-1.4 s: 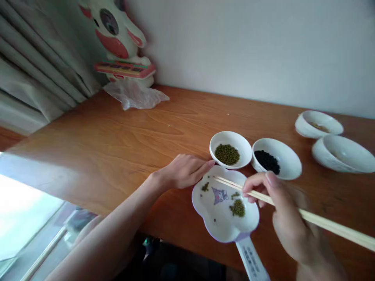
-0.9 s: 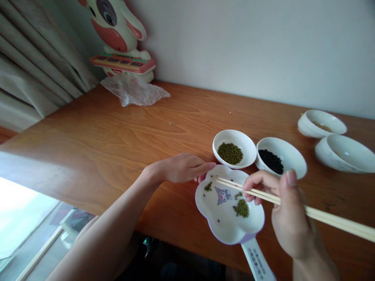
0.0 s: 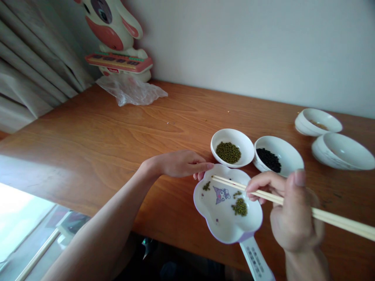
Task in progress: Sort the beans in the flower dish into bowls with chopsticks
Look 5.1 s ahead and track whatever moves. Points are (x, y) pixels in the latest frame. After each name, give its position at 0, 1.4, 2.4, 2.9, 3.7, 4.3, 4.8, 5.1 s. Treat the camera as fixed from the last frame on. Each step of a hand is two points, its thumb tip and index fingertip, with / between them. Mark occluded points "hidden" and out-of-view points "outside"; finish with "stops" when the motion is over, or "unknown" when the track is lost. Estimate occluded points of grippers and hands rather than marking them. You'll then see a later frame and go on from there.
pair of wooden chopsticks: (282, 201) (283, 216) (281, 215) (280, 218) (284, 219) (301, 184) (283, 217) (281, 216)
left hand: (216, 167)/(202, 181) (211, 178)/(198, 178) stops
right hand: (300, 177)/(249, 194) (279, 188)/(247, 215) (277, 186)/(243, 214) (276, 189)/(241, 214) (280, 190)/(245, 217) outside/(294, 181) (290, 195)/(246, 211) (281, 192)/(244, 212)

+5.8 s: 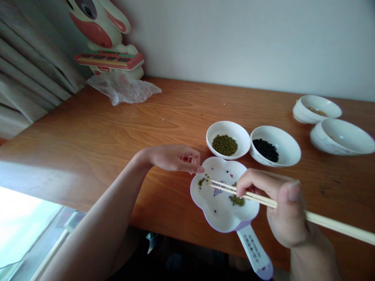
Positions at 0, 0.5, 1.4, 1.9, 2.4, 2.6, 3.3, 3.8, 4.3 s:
pair of wooden chopsticks: (277, 205) (277, 204) (277, 204) (277, 199) (299, 172) (301, 175) (276, 195) (274, 191) (275, 194)
right hand: (292, 186)/(243, 204) (286, 184)/(243, 204) (272, 179)/(240, 202) (265, 168)/(237, 198) outside/(295, 179) outside/(298, 172) (292, 174)/(244, 194) (274, 167)/(241, 192) (286, 171)/(243, 194)

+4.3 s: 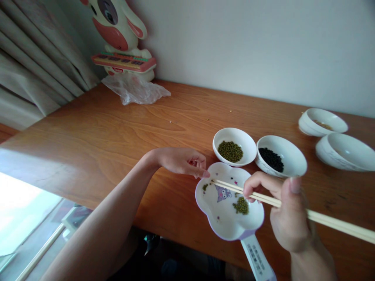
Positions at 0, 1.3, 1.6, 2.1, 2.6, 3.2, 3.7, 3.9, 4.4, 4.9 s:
pair of wooden chopsticks: (281, 205) (297, 214) (285, 212) (280, 209) (281, 210) (280, 208) (299, 195) (307, 190) (291, 211) (282, 212)
left hand: (209, 180)/(199, 178) (210, 179)/(199, 179) (210, 179)/(199, 178) (209, 181)/(199, 178) (210, 181)/(199, 179) (211, 178)/(199, 179) (211, 179)/(199, 178) (212, 177)/(198, 179) (212, 176)/(199, 181) (209, 172)/(196, 180)
right hand: (294, 181)/(248, 202) (348, 198)/(268, 216) (303, 192)/(250, 209) (289, 184)/(247, 208) (297, 187)/(248, 210) (288, 182)/(247, 209) unknown

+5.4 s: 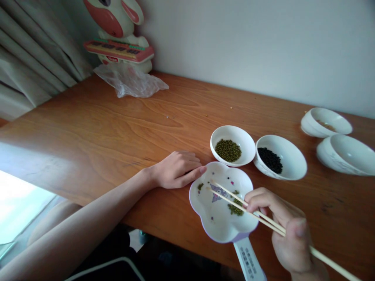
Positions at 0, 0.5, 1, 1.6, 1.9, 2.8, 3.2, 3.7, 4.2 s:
pair of wooden chopsticks: (274, 226) (273, 223) (272, 223) (274, 227) (274, 227) (284, 232) (299, 219) (276, 222) (274, 231)
left hand: (204, 172)/(193, 180) (204, 172)/(194, 180) (204, 172)/(194, 180) (205, 172)/(194, 180) (205, 173)/(195, 180) (205, 172)/(194, 180) (207, 166)/(194, 177) stops
right hand: (307, 230)/(249, 218) (287, 212)/(248, 215) (278, 209)/(245, 214) (304, 228)/(244, 215) (291, 216)/(245, 217) (361, 254)/(260, 227) (318, 201)/(267, 216) (289, 205)/(249, 223) (277, 216)/(243, 228)

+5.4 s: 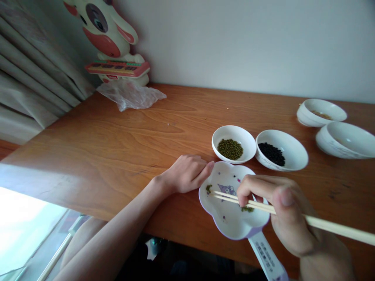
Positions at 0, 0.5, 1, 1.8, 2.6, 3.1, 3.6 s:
pair of wooden chopsticks: (279, 212) (281, 211) (302, 178) (273, 217) (273, 212) hidden hidden
right hand: (274, 189)/(249, 214) (273, 181)/(249, 209) outside/(287, 180) (274, 202)/(247, 217) (266, 188)/(243, 213) unknown

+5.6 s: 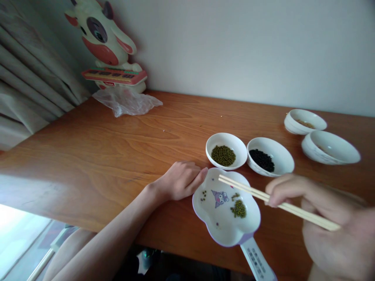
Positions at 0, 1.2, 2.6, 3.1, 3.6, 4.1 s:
pair of wooden chopsticks: hidden (267, 218) (271, 212) (271, 211) (284, 189) (271, 220)

